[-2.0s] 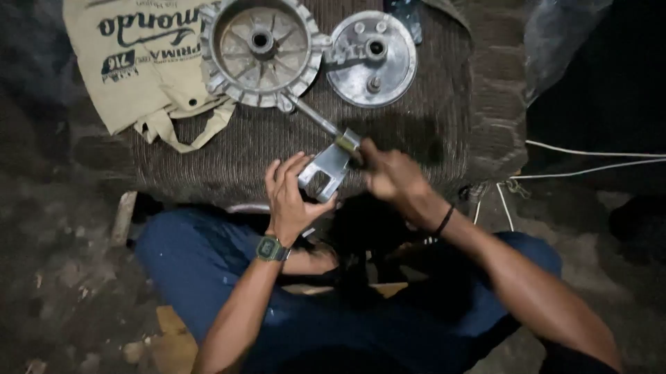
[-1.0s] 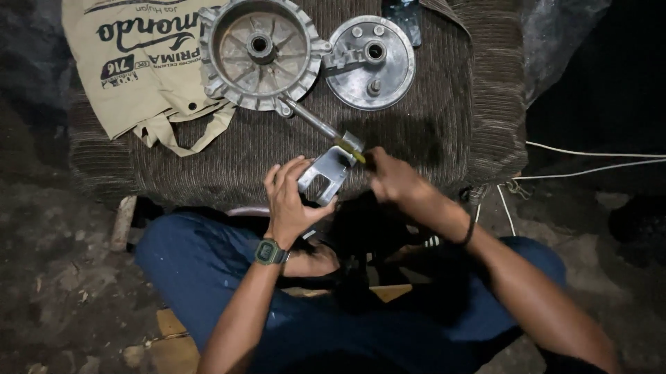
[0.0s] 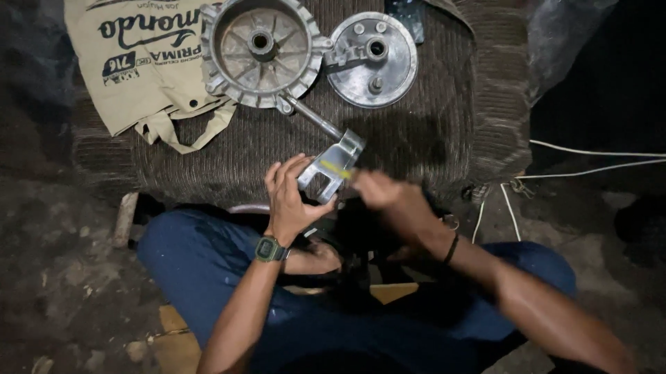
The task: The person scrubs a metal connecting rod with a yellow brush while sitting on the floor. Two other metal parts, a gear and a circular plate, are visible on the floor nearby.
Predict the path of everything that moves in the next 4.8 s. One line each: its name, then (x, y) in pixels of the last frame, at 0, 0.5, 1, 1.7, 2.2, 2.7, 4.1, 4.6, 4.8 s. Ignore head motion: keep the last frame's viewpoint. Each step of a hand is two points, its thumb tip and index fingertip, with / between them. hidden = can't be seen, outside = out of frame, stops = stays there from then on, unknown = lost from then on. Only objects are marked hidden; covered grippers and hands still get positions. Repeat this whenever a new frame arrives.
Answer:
yellow brush: (358, 180) (359, 179) (371, 164) (366, 170) (361, 178) (369, 164) (361, 169) (366, 167) (372, 159)
right hand: (363, 186)/(364, 185) (357, 187)/(361, 181) (371, 179)/(371, 159) (376, 183)/(369, 177) (360, 189)/(357, 180) (370, 181)/(366, 166) (366, 184)/(361, 166) (369, 181)/(365, 162) (372, 184)/(371, 155)

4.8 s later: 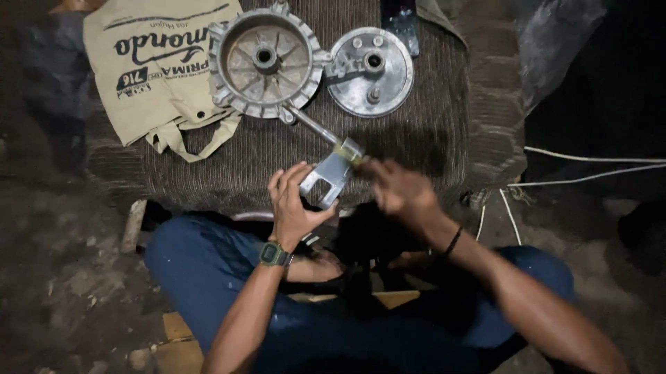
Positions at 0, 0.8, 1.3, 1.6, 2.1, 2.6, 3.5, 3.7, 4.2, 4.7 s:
yellow brush: (370, 167) (375, 165) (375, 164) (376, 164) (375, 162) (365, 171) (382, 162) (374, 173) (360, 182) (363, 179)
right hand: (372, 192)/(370, 164) (380, 187)/(377, 165) (381, 186)/(374, 165) (381, 182)/(378, 155) (382, 187)/(374, 159) (372, 189)/(368, 184) (393, 192)/(383, 160) (383, 191)/(374, 166) (367, 195)/(366, 171) (370, 190)/(364, 172)

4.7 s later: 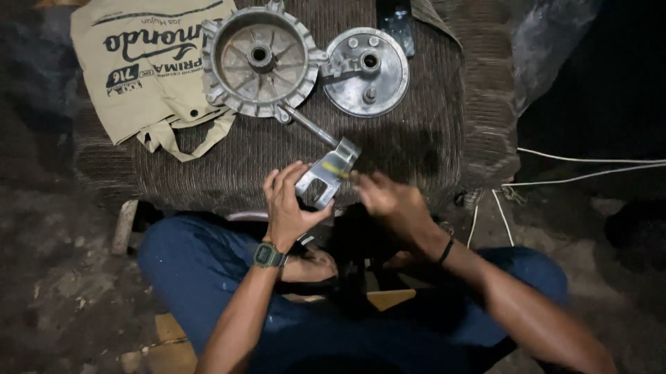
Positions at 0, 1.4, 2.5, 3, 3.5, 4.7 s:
yellow brush: (358, 180) (359, 180) (365, 173) (372, 167) (379, 159) (375, 166)
right hand: (364, 190)/(359, 173) (397, 184)/(368, 169) (377, 192)/(365, 164) (379, 196)/(369, 165) (381, 189)/(377, 164) (379, 189)/(375, 167)

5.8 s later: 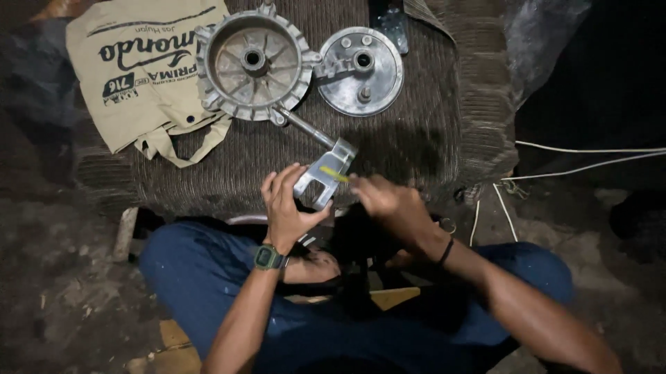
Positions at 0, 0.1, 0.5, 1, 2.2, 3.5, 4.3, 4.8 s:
yellow brush: (357, 183) (358, 176) (371, 167) (375, 156) (375, 159) (357, 171) (353, 180) (360, 176)
right hand: (367, 189)/(360, 175) (368, 190)/(359, 174) (375, 186)/(375, 178) (378, 184)/(369, 161) (373, 187)/(371, 167) (370, 189)/(358, 166) (362, 192)/(361, 175) (365, 191)/(364, 165)

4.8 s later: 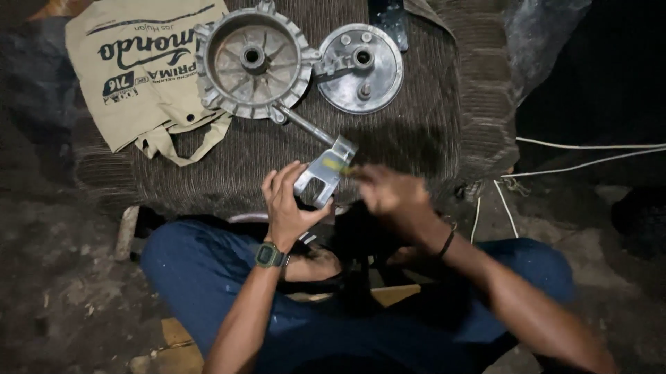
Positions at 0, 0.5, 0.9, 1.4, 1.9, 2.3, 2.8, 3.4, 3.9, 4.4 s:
yellow brush: (360, 175) (376, 155) (353, 180) (367, 162) (359, 158) (368, 144) (365, 152) (369, 142) (383, 126) (364, 146)
right hand: (365, 189)/(363, 163) (373, 183)/(373, 155) (357, 189)/(360, 173) (368, 189)/(369, 170) (363, 176)/(363, 152) (354, 161)/(362, 143) (361, 166)/(364, 148) (359, 157)/(357, 137) (365, 147)/(371, 131) (352, 155)/(351, 148)

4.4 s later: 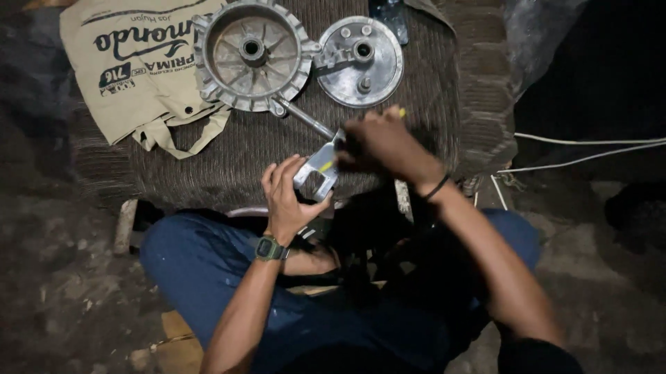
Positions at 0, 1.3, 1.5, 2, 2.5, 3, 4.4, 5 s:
yellow brush: (363, 140) (369, 117) (352, 139) (367, 137) (380, 125) (369, 152) (363, 179) (363, 179)
right hand: (352, 150)/(350, 143) (349, 124)/(356, 123) (339, 143)/(340, 138) (361, 142)/(356, 130) (361, 143)/(360, 129) (354, 175)/(338, 139) (341, 182)/(348, 164) (343, 182)/(347, 162)

